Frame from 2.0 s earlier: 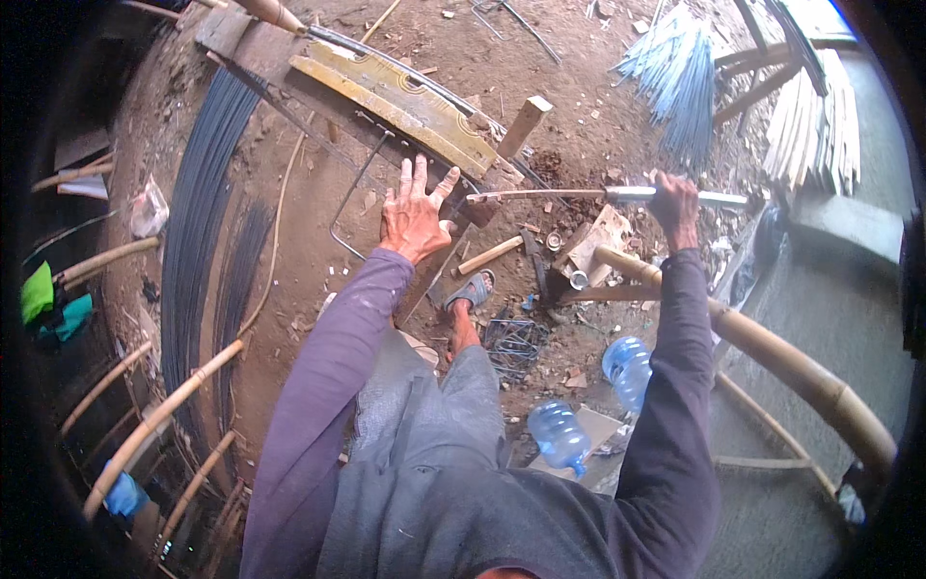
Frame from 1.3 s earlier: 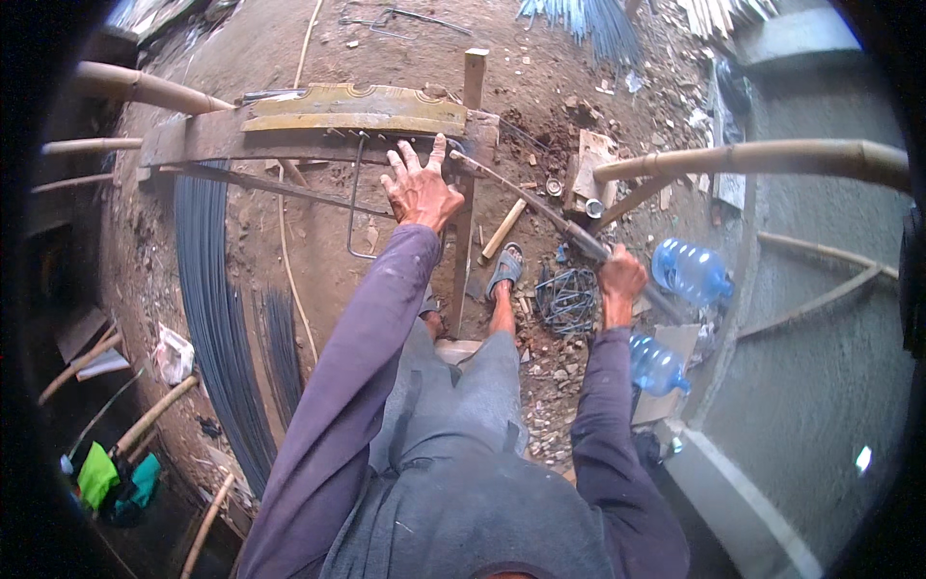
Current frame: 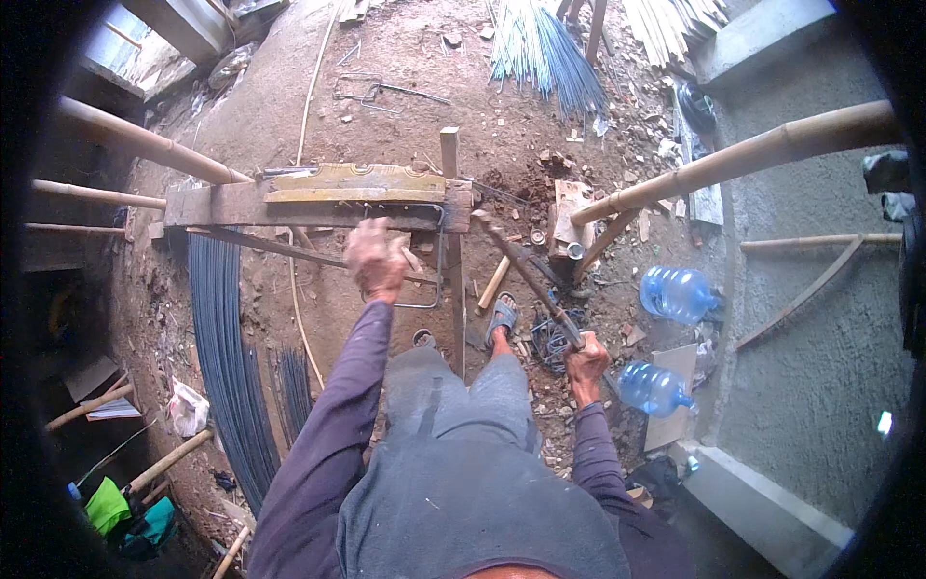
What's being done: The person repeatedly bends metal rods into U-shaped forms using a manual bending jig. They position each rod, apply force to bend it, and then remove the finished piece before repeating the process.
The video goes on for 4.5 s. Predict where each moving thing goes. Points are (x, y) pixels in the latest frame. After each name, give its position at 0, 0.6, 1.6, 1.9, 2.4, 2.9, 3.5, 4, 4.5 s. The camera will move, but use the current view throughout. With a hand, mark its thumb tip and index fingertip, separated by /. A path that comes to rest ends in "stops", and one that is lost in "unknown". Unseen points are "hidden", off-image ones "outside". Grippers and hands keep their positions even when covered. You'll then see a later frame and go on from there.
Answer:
long metal rebar bending lever: (550, 304) (574, 335) (513, 445) (517, 421) (594, 345) (592, 346) (546, 356) (570, 363) (586, 351)
thin steel rod: (438, 232) (453, 228) (597, 354) hidden hidden hidden hidden hidden hidden
thin steel rod: hidden hidden hidden hidden (491, 194) (497, 175) (344, 243) (309, 213) (329, 219)
left hand: (403, 244)/(384, 227) (393, 243)/(392, 252) (514, 310)/(511, 313) (473, 277)/(470, 280) (455, 184)/(454, 196) (498, 191)/(492, 198) (278, 218)/(294, 211) (235, 207)/(243, 212) (251, 203)/(259, 210)
right hand: (575, 339)/(579, 341) (559, 390)/(564, 401) (473, 461)/(474, 465) (494, 447)/(496, 448) (587, 388)/(592, 397) (589, 384)/(599, 390) (544, 393)/(546, 401) (563, 407)/(571, 414) (581, 398)/(590, 409)

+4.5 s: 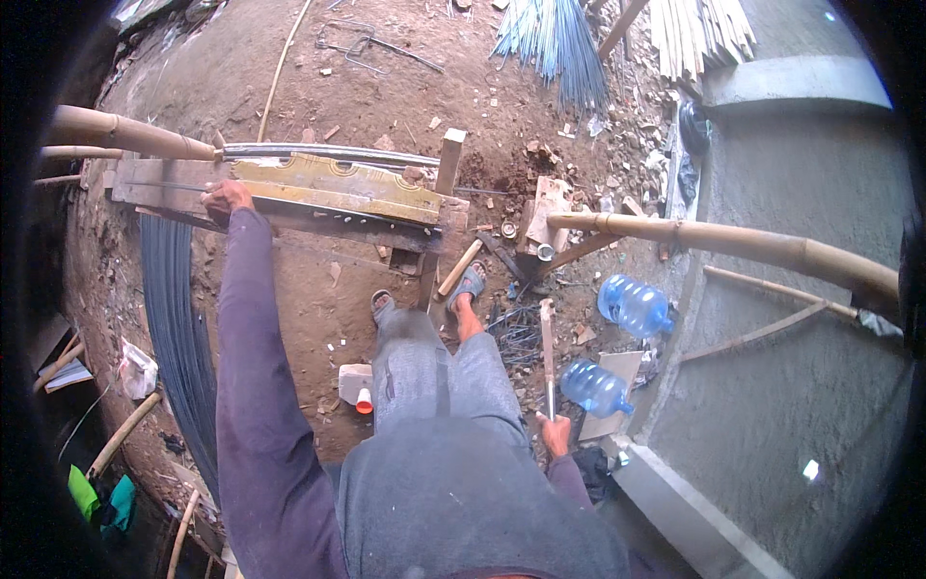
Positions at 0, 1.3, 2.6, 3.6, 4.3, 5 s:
long metal rebar bending lever: (548, 371) (561, 169) (528, 156) (538, 275) (508, 322) (567, 263)
thin steel rod: (297, 206) (314, 237) (313, 235) (298, 210) (269, 202) (208, 222)
left hand: (208, 184)/(217, 191) (197, 195)/(197, 209) (206, 196)/(206, 203) (209, 183)/(207, 193) (208, 191)/(211, 197) (419, 234)/(411, 228)
right hand: (538, 415)/(545, 425) (583, 131)/(599, 130) (538, 115)/(549, 113) (564, 273)/(573, 283) (534, 344)/(538, 350) (577, 303)/(586, 301)

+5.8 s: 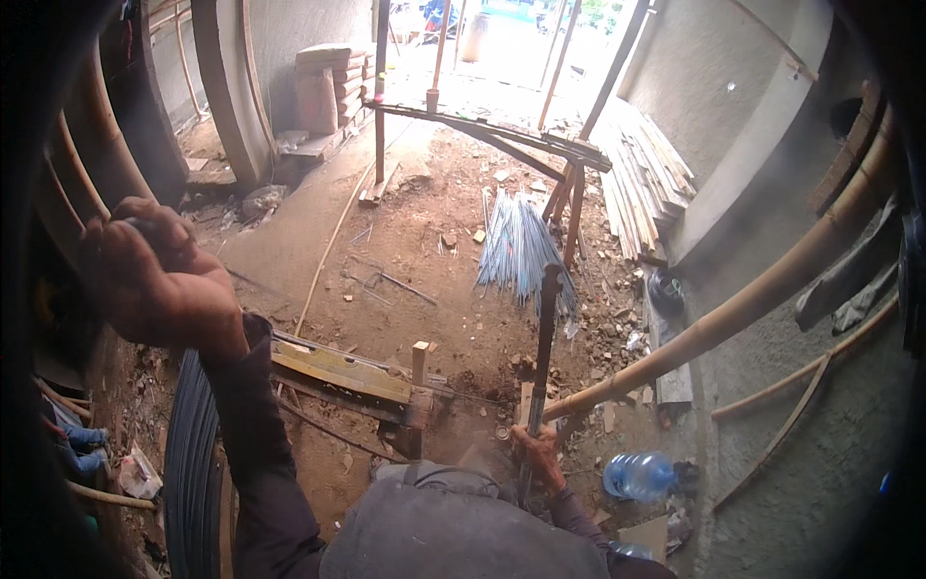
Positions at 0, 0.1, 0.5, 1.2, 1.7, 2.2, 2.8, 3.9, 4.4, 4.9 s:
long metal rebar bending lever: (538, 388) (543, 385) (525, 360) (503, 388) (501, 389) (506, 402) (493, 361) (464, 343) (462, 346) (475, 354)
thin steel rod: (137, 224) (241, 262) (397, 361) (405, 402) (416, 407) (427, 416) stops
left hand: (134, 221)/(147, 223) (119, 226)/(135, 218) (238, 274)/(238, 272) (323, 384)/(323, 381) (336, 397)/(336, 392) stops
right hand: (516, 431)/(515, 437) (520, 421)/(518, 419) (513, 406)/(514, 383) (507, 419)/(512, 424) (512, 420)/(513, 420) (518, 426)/(525, 427) (511, 343)/(512, 339) (476, 313)/(474, 311) (474, 315)/(471, 313) (487, 328)/(489, 325)

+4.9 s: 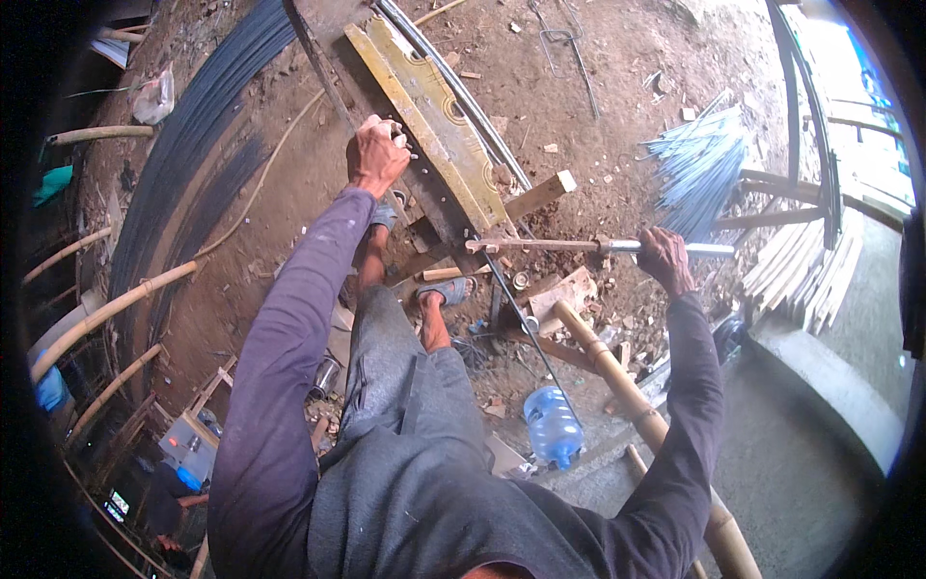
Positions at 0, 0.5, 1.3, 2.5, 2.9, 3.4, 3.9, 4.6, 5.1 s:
long metal rebar bending lever: (600, 246) (594, 249) (531, 328) (474, 350) (472, 348) (479, 341) (483, 345) (505, 356) (531, 383)
thin steel rod: (488, 261) (482, 259) (454, 267) (442, 242) (446, 238) (443, 239) (446, 242) (418, 264) (305, 209)
left hand: (397, 140)/(395, 131) (396, 139)/(391, 131) (408, 137)/(401, 131) (304, 329)/(297, 333) (307, 320)/(294, 319) (302, 329)/(293, 329) (316, 333)/(312, 327) (346, 291)/(334, 283) (240, 248)/(235, 240)
right hand: (641, 240)/(647, 242) (667, 257)/(672, 257) (558, 395)/(564, 394) (481, 414)/(476, 422) (460, 408)/(462, 418) (462, 411)/(472, 413) (468, 406)/(476, 416) (476, 404)/(484, 410) (484, 418)/(484, 420)

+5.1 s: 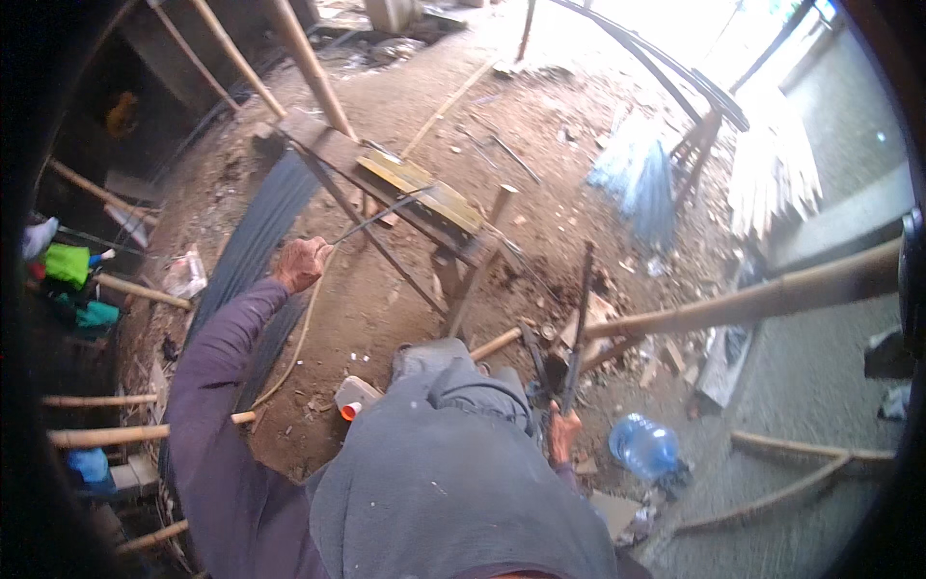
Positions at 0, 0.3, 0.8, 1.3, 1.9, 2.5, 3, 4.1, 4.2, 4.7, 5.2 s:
long metal rebar bending lever: (574, 355) (588, 319) (543, 246) (560, 247) (546, 226) (528, 238) (534, 240) (559, 219) (558, 216) (557, 218) (559, 241)
thin steel rod: (369, 221) (302, 195) (417, 268) (453, 259) (463, 231) (464, 241) (468, 249) (476, 258) stops
left hand: (331, 249)/(325, 253) (331, 231)/(336, 237) (478, 290)/(473, 290) (399, 244)/(395, 244) (396, 243)/(397, 253) (403, 240)/(402, 256) (407, 239)/(404, 255) (414, 226)/(408, 242) stops
right hand: (552, 404)/(555, 414) (557, 373)/(560, 380) (534, 331)/(530, 330) (546, 328)/(546, 327) (539, 293)/(544, 301) (536, 291)/(547, 301) (550, 291)/(563, 292) (603, 182)/(603, 179) (599, 178)/(600, 175) (593, 179)/(594, 178) (598, 214)/(604, 212)

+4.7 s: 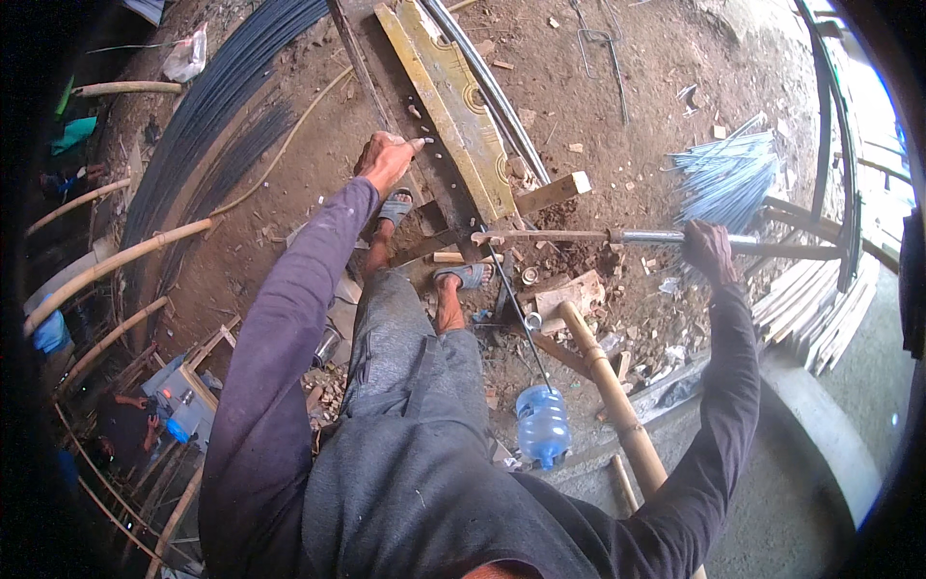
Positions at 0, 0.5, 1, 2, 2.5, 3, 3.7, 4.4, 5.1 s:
long metal rebar bending lever: (613, 236) (596, 255) (552, 317) (486, 334) (456, 337) (468, 342) (423, 323) (435, 333) (477, 371)
thin steel rod: (480, 232) (474, 222) (476, 221) (474, 213) (475, 214) (481, 218) (424, 263) (443, 247) (412, 168)
left hand: (421, 142)/(400, 163) (415, 140)/(399, 158) (427, 137)/(407, 154) (347, 289)/(338, 304) (337, 264)/(322, 273) (348, 299)/(344, 307) (313, 331)/(322, 344) (349, 157)/(366, 170) (330, 133)/(326, 165)
right hand: (689, 234)/(692, 236) (660, 264)/(667, 270) (589, 370)/(592, 367) (477, 400)/(483, 402) (445, 393)/(446, 391) (443, 397)/(449, 404) (347, 352)/(362, 341) (363, 308)/(364, 304) (423, 370)/(423, 349)

